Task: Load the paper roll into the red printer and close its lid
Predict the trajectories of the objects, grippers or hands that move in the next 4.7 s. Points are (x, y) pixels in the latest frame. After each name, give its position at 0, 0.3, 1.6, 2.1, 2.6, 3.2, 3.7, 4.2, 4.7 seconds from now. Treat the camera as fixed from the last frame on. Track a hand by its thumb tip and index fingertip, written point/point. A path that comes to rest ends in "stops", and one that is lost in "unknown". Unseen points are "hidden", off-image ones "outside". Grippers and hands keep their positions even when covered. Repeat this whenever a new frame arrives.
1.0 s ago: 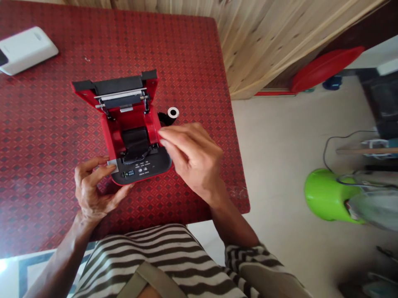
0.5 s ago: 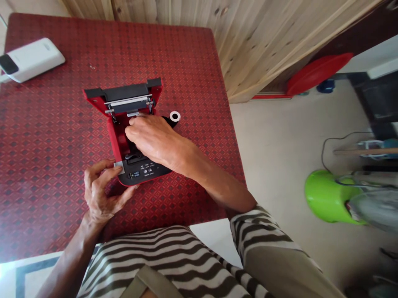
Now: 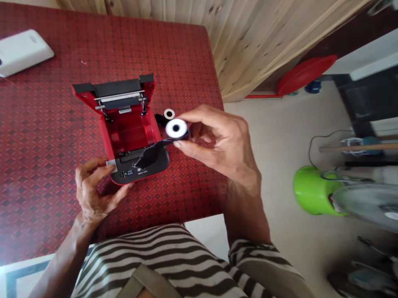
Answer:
black paper roll with white end: (178, 130) (174, 151) hidden hidden hidden (170, 150) stops
black paper roll with white end: (169, 115) (169, 115) (127, 133) (128, 135) stops
right hand: (169, 143)/(169, 130) (173, 157)/(169, 149) (135, 131)/(126, 136) unknown

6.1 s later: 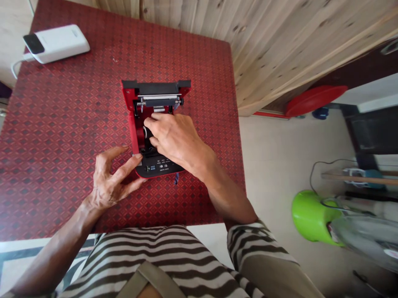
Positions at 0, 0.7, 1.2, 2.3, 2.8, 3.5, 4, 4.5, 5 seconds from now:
black paper roll with white end: (197, 151) (197, 151) (197, 151) (197, 151) (217, 147) (176, 139) (155, 134) stops
black paper roll with white end: (149, 132) (153, 140) (172, 134) (188, 118) stops
right hand: (157, 131)/(142, 128) (156, 137)/(147, 139) (169, 140)/(166, 131) (192, 153)/(191, 141) (200, 156)/(197, 143) unknown

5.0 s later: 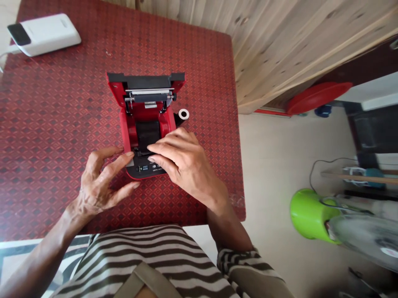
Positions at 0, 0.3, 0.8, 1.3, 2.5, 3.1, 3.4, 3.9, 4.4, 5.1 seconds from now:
red and black printer with hinged lid: (150, 140) (149, 140) (150, 132) (149, 137) (150, 138) (150, 140) (152, 141) (151, 141) (146, 138) (145, 139)
black paper roll with white end: (148, 132) (148, 132) (148, 132) (148, 132) (148, 132) (148, 132) (143, 135) (153, 137) (190, 155) (184, 155)
left hand: (136, 179)/(131, 152) (132, 160)/(109, 98) (150, 178)/(150, 129) (147, 172)/(151, 144) (135, 175)/(130, 159) (135, 176)/(127, 156) (138, 176)/(131, 156) (137, 175)/(132, 156) (139, 171)/(130, 154) (138, 171)/(131, 154)
right hand: (148, 155)/(142, 152) (148, 149)/(142, 152) (156, 156)/(141, 157) (152, 160)/(142, 150) (182, 164)/(183, 141) (158, 128)/(146, 127) (148, 127)/(137, 132) (153, 137)/(145, 134) (184, 160)/(185, 151) (179, 128)/(180, 112)

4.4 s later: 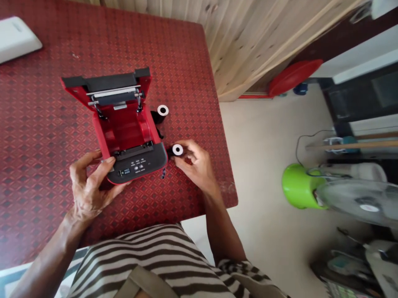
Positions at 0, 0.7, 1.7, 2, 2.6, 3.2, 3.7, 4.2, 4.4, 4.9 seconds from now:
black paper roll with white end: (162, 113) (162, 114) (122, 134) (122, 134) (126, 135) stops
left hand: (127, 176)/(111, 160) (126, 175)/(112, 160) (127, 179)/(113, 159) (127, 179)/(113, 159) (102, 162)/(51, 98) (140, 188)/(124, 146) (135, 174)/(127, 149) (126, 177)/(108, 162) (122, 177)/(108, 164) (120, 177)/(111, 165)
right hand: (171, 158)/(171, 148) (163, 127)/(161, 110) (129, 130)/(124, 136) (128, 128)/(123, 136) (131, 151)/(125, 161) (143, 164)/(132, 165) (148, 165)/(137, 160) (162, 167)/(161, 146) stops

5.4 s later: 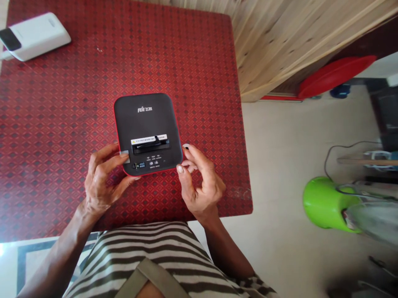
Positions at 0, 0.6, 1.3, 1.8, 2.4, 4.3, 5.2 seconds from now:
black paper roll with white end: (186, 147) (186, 147) (186, 147) (186, 147) (186, 147) (143, 129) (144, 131)
black paper roll with white end: (144, 128) (144, 128) (140, 129) (163, 118) (183, 114) stops
left hand: (134, 170)/(126, 156) (139, 173)/(127, 155) (138, 172)/(130, 154) (139, 172)/(129, 154) (138, 168)/(129, 153) (139, 173)/(130, 153) (113, 84)/(102, 16)
right hand: (181, 167)/(186, 144) (186, 147)/(177, 134) (147, 120)/(132, 122) (161, 126)/(150, 109) (169, 120)/(176, 110) (144, 125)/(138, 132) (141, 151)/(135, 139)

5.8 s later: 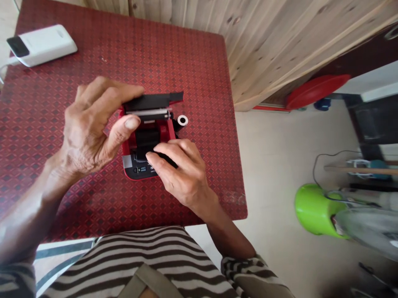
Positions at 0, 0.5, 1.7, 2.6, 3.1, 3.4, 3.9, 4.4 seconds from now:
black paper roll with white end: (147, 137) (147, 137) (147, 137) (147, 137) (143, 133) (144, 134) (147, 138) (202, 150)
left hand: (136, 125)/(149, 91) (144, 166)/(154, 145) (134, 177)/(128, 162) (136, 177)/(129, 160) stops
right hand: (155, 155)/(144, 158) (156, 159)/(144, 159) (180, 166)/(178, 149) (152, 133)/(142, 136) (147, 131)/(134, 128) (147, 133)/(136, 129) (153, 134)/(142, 137) (186, 158)/(194, 146)

